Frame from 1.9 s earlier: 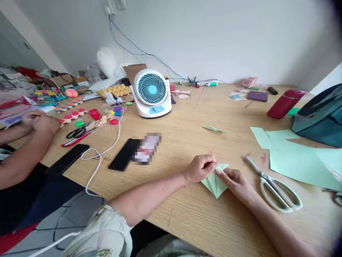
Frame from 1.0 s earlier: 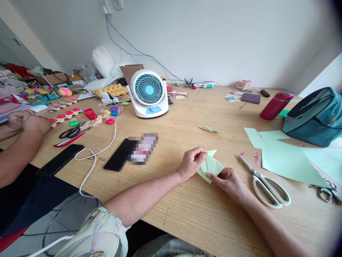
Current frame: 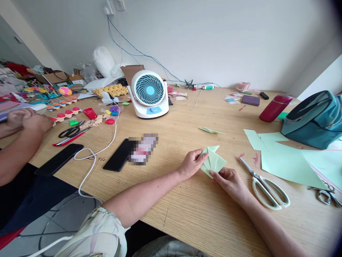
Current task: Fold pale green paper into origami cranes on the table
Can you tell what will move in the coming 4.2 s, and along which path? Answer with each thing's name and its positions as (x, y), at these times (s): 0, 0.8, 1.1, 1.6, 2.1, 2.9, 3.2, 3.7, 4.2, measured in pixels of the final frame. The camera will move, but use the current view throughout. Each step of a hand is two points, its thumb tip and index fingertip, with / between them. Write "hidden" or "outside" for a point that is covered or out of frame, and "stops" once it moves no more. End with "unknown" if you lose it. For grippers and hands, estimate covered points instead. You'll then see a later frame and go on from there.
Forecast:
right hand: (209, 173)/(214, 182) (209, 172)/(214, 180) (208, 173)/(213, 181) (209, 173)/(219, 183) (207, 173)/(218, 187) (207, 177)/(220, 183) (207, 176)/(220, 184) (209, 173)/(218, 181) (220, 165)/(217, 171)

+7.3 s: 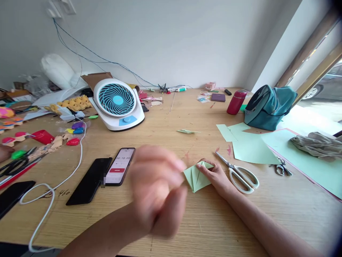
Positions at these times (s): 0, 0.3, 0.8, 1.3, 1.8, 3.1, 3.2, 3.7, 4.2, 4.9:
partly folded pale green paper: (198, 177) (207, 174) (203, 168) (192, 165) (190, 172) (192, 171) (192, 171) (192, 171) (188, 167) (189, 169)
left hand: (186, 175)/(186, 161) (213, 197)/(213, 170) (197, 173)/(204, 161) (191, 167)/(194, 165) (196, 167)/(195, 172) (197, 169)/(195, 172) (197, 170)/(195, 171) (196, 170)/(192, 173) (192, 163)/(195, 162) (193, 165)/(191, 170)
right hand: (196, 168)/(200, 172) (204, 161)/(201, 164) (206, 156)/(200, 158) (202, 161)/(199, 159) (199, 168)/(198, 165) (198, 167)/(201, 172) (198, 167)/(201, 172) (197, 168)/(202, 172) (204, 165)/(198, 162) (200, 170)/(195, 171)

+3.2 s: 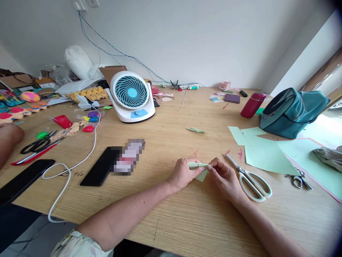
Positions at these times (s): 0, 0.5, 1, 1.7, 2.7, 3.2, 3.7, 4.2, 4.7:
left hand: (205, 169)/(202, 170) (204, 169)/(199, 172) (201, 161)/(203, 161) (201, 164)/(198, 168) (204, 169)/(199, 170) (207, 168)/(202, 171) (206, 169)/(199, 171) (204, 168)/(198, 172) (203, 167)/(200, 171)
right hand: (207, 167)/(210, 172) (206, 167)/(210, 172) (214, 165)/(207, 161) (208, 170)/(204, 170) (210, 165)/(212, 163) (207, 168)/(209, 169) stops

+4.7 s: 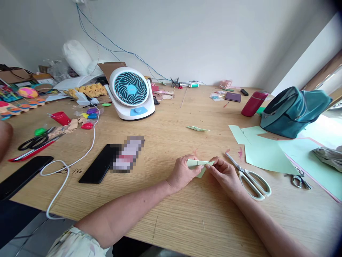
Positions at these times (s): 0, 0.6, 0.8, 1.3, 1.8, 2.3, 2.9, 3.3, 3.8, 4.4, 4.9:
partly folded pale green paper: (199, 166) (199, 165) (200, 165) (201, 165) (199, 164) (199, 164) (201, 166) (200, 166) (200, 166) (191, 159) (191, 160)
left hand: (203, 166)/(199, 169) (201, 166)/(198, 168) (201, 167)/(198, 169) (202, 167)/(198, 169) (202, 165)/(198, 167) (201, 165)/(198, 167) (203, 168)/(198, 170) (205, 167)/(199, 167) (206, 164)/(200, 167) (196, 155)/(194, 158) (195, 154)/(200, 153)
right hand: (207, 167)/(210, 169) (209, 165)/(213, 168) (206, 168)/(209, 169) (205, 168)/(209, 172) (209, 164)/(213, 170) (210, 162)/(212, 170) (205, 170)/(210, 172) (205, 170)/(209, 173) (215, 156)/(211, 160) (199, 131)/(197, 131) (201, 144)/(197, 145)

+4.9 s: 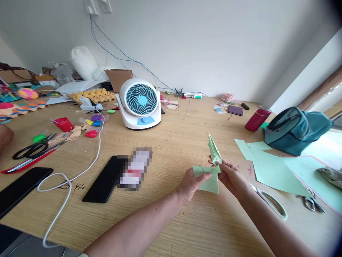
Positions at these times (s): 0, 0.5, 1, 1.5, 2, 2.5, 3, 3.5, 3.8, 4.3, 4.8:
partly folded pale green paper: (207, 178) (207, 177) (207, 176) (206, 174) (207, 176) (204, 173) (210, 178) (216, 186) (216, 185) (215, 181) (214, 191)
folded pale green origami crane: (214, 151) (223, 164) (221, 163) (220, 168) (227, 166) (219, 175) (221, 171) stops
left hand: (213, 173)/(215, 171) (210, 171)/(212, 168) (210, 171)/(211, 165) (210, 170)/(212, 163) (212, 172)/(213, 170) (210, 169)/(209, 166) (216, 175)/(214, 173) (223, 187)/(217, 186) (223, 185)/(216, 184) (221, 181)/(211, 177) (214, 172)/(214, 171)
right hand: (217, 161)/(210, 162) (232, 169)/(227, 167) (230, 174)/(226, 164) (221, 174)/(223, 173) (221, 174)/(220, 175) (223, 173)/(219, 171) (220, 178)/(219, 178) (225, 177)/(229, 190) (222, 180)/(223, 186) (219, 179)/(218, 184) (215, 184)/(212, 187)

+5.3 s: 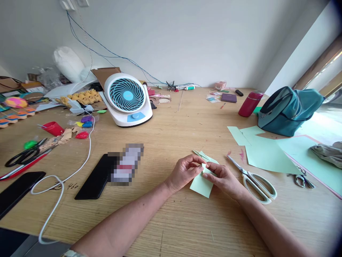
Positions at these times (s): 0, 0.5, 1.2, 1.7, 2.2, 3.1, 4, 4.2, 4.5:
partly folded pale green paper: (202, 182) (203, 183) (202, 181) (203, 180) (205, 180) (209, 177) (202, 178) stops
left hand: (205, 168)/(206, 166) (205, 167)/(199, 165) (205, 170)/(204, 169) (207, 173)/(200, 171) (202, 166)/(202, 167) (205, 170)/(203, 169) (202, 166)/(199, 165) (203, 167)/(199, 163) (205, 170)/(203, 162)
right hand: (203, 174)/(198, 171) (202, 176)/(198, 174) (200, 176)/(200, 179) (202, 174)/(198, 172) (203, 173)/(200, 168) (208, 167)/(204, 167) (201, 172)/(201, 171) (200, 172)/(200, 176) (199, 173)/(206, 182)

